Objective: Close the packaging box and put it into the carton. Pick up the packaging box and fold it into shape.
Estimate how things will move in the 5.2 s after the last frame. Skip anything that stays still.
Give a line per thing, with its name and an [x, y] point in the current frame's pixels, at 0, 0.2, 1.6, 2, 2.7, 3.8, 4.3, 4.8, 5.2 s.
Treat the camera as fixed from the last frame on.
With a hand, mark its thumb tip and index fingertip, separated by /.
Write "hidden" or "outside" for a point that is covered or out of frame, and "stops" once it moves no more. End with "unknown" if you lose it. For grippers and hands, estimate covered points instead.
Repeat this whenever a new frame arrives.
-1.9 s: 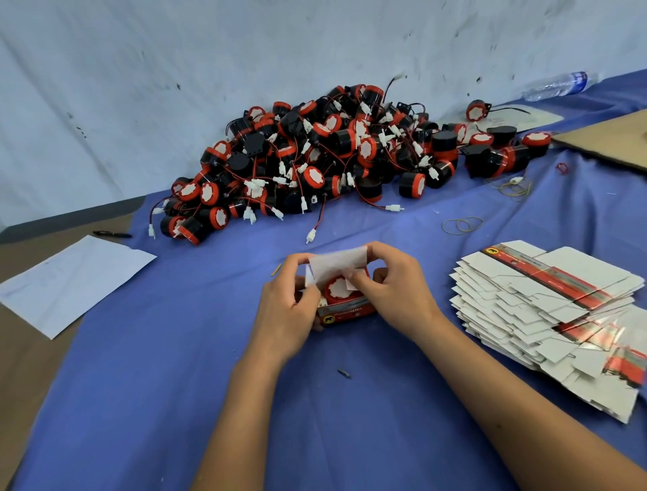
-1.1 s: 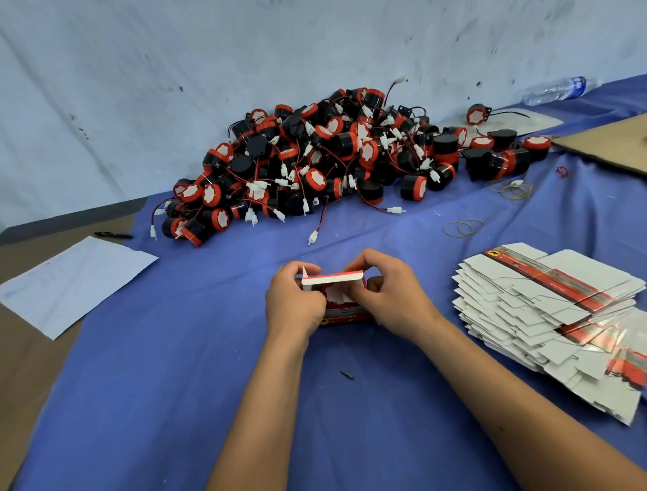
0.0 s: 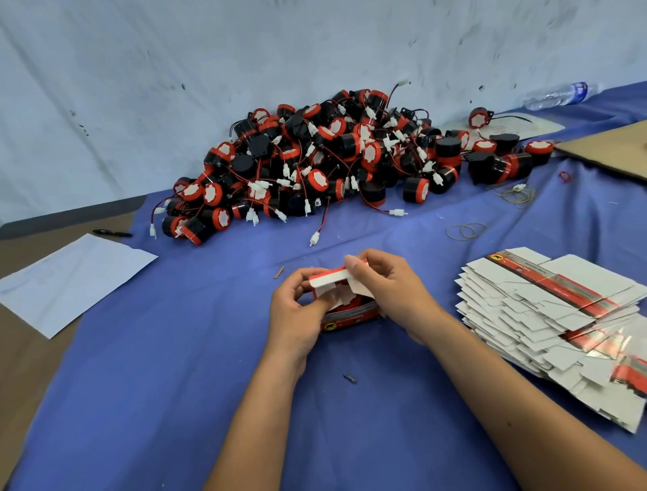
red and white packaging box: [345, 302] [340, 297] [335, 282] [337, 284] hidden hidden hidden hidden hidden
red and white packaging box: [556, 284] [556, 284] [556, 284] [556, 284] [556, 284] [524, 262] [414, 213] [355, 267] [332, 280]
left hand: [337, 290]/[331, 274] [314, 301]/[330, 281] [328, 300]/[334, 282] [341, 303]/[331, 296] unknown
right hand: [347, 256]/[351, 280] [346, 289]/[338, 275] [354, 296]/[344, 295] [357, 313]/[346, 291] unknown

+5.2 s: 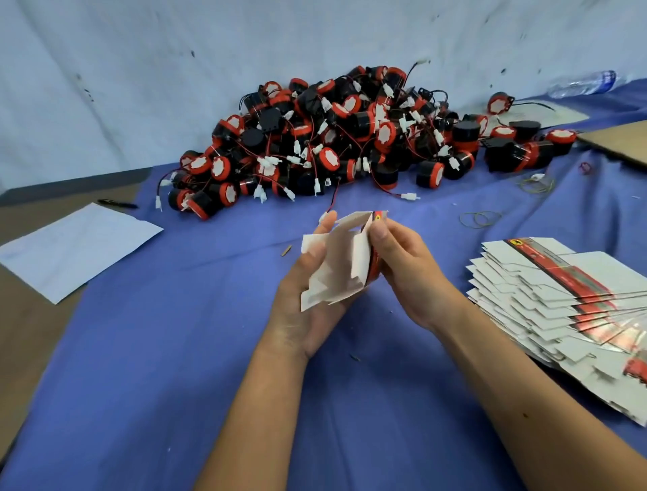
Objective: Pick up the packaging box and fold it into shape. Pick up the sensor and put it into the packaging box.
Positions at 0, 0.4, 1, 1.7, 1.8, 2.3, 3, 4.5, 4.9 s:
red and white packaging box: [344, 258] [342, 266] [356, 277] [328, 262] [327, 261] [317, 255] [331, 254] [338, 250] [334, 254]
left hand: [343, 246]/[349, 226] [322, 234]/[340, 225] [360, 267]/[364, 235] [307, 225]/[326, 221] [319, 237]/[323, 222] [298, 235]/[313, 218] [294, 228]/[321, 213] [327, 233]/[327, 242] [307, 246]/[315, 258]
right hand: [368, 214]/[341, 226] [322, 310]/[322, 241] [370, 252]/[332, 267] [324, 285]/[329, 252] [320, 286]/[331, 255] [307, 290]/[319, 244] [325, 259]/[334, 252] [339, 281]/[337, 275] [427, 195]/[418, 166]

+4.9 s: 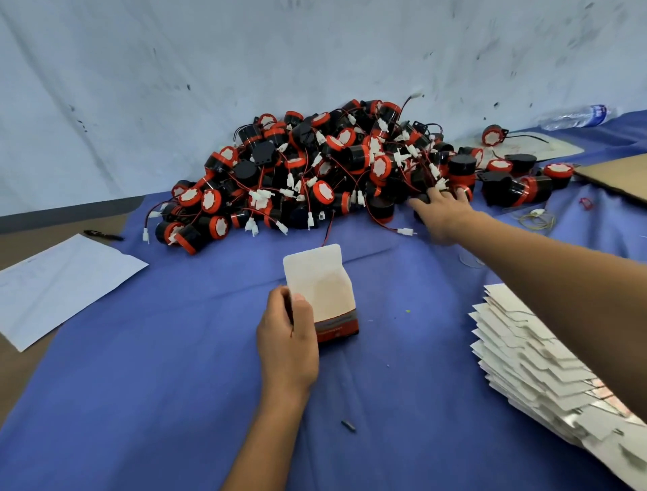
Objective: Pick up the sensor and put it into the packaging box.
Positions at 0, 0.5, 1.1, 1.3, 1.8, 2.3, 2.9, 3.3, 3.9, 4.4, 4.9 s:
red and white packaging box: [326, 302] [321, 311] [335, 339] [324, 332] [322, 307] [328, 308] [333, 303] [340, 303] [332, 302] [332, 302] [331, 289]
black and red wired sensor: [425, 206] [419, 220] [287, 281] [318, 299] [327, 307] [325, 314] [333, 313] [332, 311] [334, 307] [333, 309] hidden
left hand: [296, 294]/[305, 304] [296, 307]/[304, 299] [300, 302]/[317, 298] [301, 302]/[324, 298] [315, 298]/[321, 286] [325, 305]/[320, 299] [331, 302]/[326, 306] [332, 308]/[318, 313] [341, 304]/[324, 304] [343, 308]/[340, 298] [340, 321]/[339, 308]
right hand: [425, 230]/[415, 200] [424, 174]/[396, 211] [286, 303]/[285, 255] [338, 316]/[301, 281] [344, 334]/[318, 309] [375, 311]/[365, 311] [357, 301]/[355, 317] [389, 281]/[380, 280] [351, 297]/[344, 304] [355, 299]/[341, 300] [324, 312]/[318, 327]

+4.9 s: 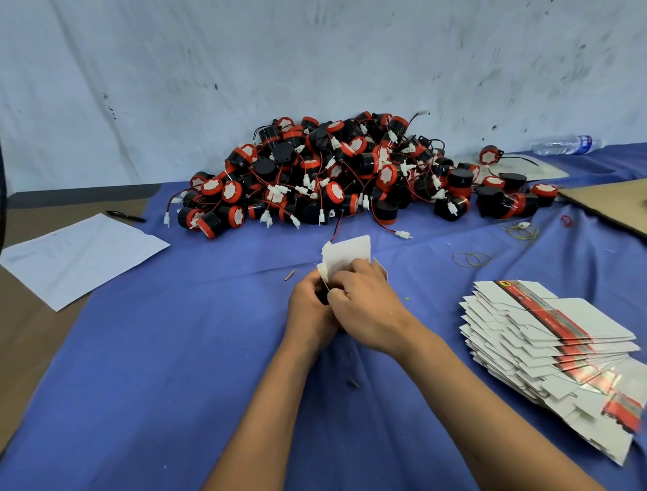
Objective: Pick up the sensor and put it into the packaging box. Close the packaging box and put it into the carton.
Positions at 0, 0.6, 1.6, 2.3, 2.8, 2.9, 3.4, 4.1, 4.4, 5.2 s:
red and white packaging box: [344, 271] [352, 271] [349, 281] [354, 294] [365, 290] [376, 289] [356, 297] [348, 307] [350, 302] [356, 303]
black and red wired sensor: hidden hidden hidden hidden [367, 302] [380, 291] [355, 301] hidden hidden hidden
left hand: [351, 297]/[349, 288] [354, 292]/[357, 295] [350, 298]/[356, 292] [345, 322]/[362, 290] [348, 289]/[351, 281] [348, 304]/[355, 287] [345, 288]/[351, 287] [327, 293]/[344, 294] [343, 314]/[344, 296] [351, 325]/[340, 276]
right hand: [338, 290]/[331, 303] [325, 261]/[332, 307] [337, 276]/[346, 280] [355, 310]/[350, 318] [372, 298]/[358, 294] [412, 266]/[397, 260] [375, 277]/[382, 295] [357, 311]/[353, 294] [351, 318]/[357, 297] [356, 306]/[353, 292]

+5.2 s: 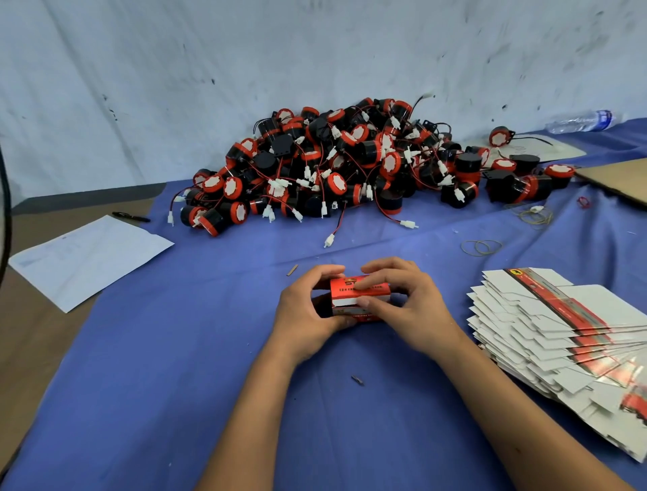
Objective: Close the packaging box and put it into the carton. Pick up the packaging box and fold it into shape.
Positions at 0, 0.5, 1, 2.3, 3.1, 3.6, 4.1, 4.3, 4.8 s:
red and white packaging box: [359, 297] [351, 285] [364, 293] hidden hidden hidden hidden hidden hidden
red and white packaging box: [563, 301] [563, 301] [563, 301] [571, 308] [532, 290] [477, 229] [351, 279] [350, 291] [368, 291]
left hand: [355, 320]/[342, 270] [351, 301]/[346, 299] [365, 300]/[359, 294] [555, 301]/[545, 291] [533, 263]/[522, 250] [466, 212]/[507, 220] [328, 288]/[334, 260] [326, 286]/[339, 263] [350, 301]/[370, 275]
right hand: [359, 300]/[355, 285] [365, 294]/[359, 287] [396, 322]/[372, 290] [584, 299]/[618, 298] [534, 278]/[553, 251] [518, 187]/[475, 223] [340, 299]/[367, 267] [334, 316]/[371, 284] [377, 258]/[402, 266]

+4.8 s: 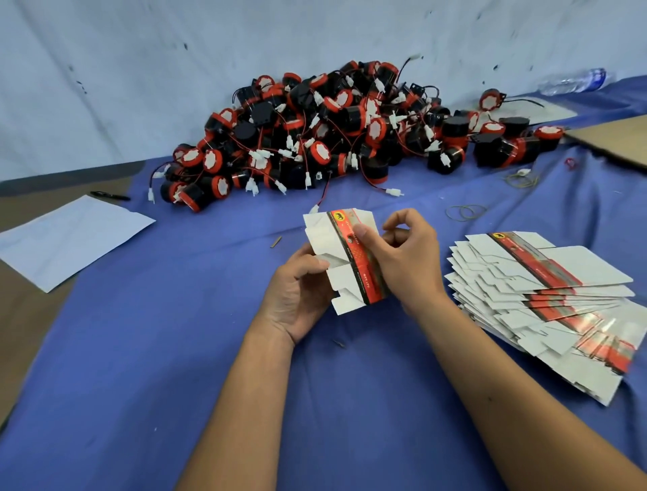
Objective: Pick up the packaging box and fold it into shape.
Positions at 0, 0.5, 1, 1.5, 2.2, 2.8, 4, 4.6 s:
red and white packaging box: [350, 258] [346, 257] [343, 245] [316, 255] [313, 250] [329, 252] [341, 236] [291, 240]
left hand: [329, 267]/[349, 241] [354, 262]/[356, 242] [344, 259]/[347, 224] [308, 236]/[317, 214] [286, 219]/[309, 219] [289, 221]/[325, 209] [307, 223]/[328, 217] [257, 236]/[257, 229]
right hand: [357, 223]/[383, 231] [352, 226]/[365, 210] [357, 232]/[354, 209] [325, 287]/[320, 233] [322, 267]/[325, 233] [323, 244]/[328, 239] [335, 262]/[335, 242] [331, 219]/[337, 206]

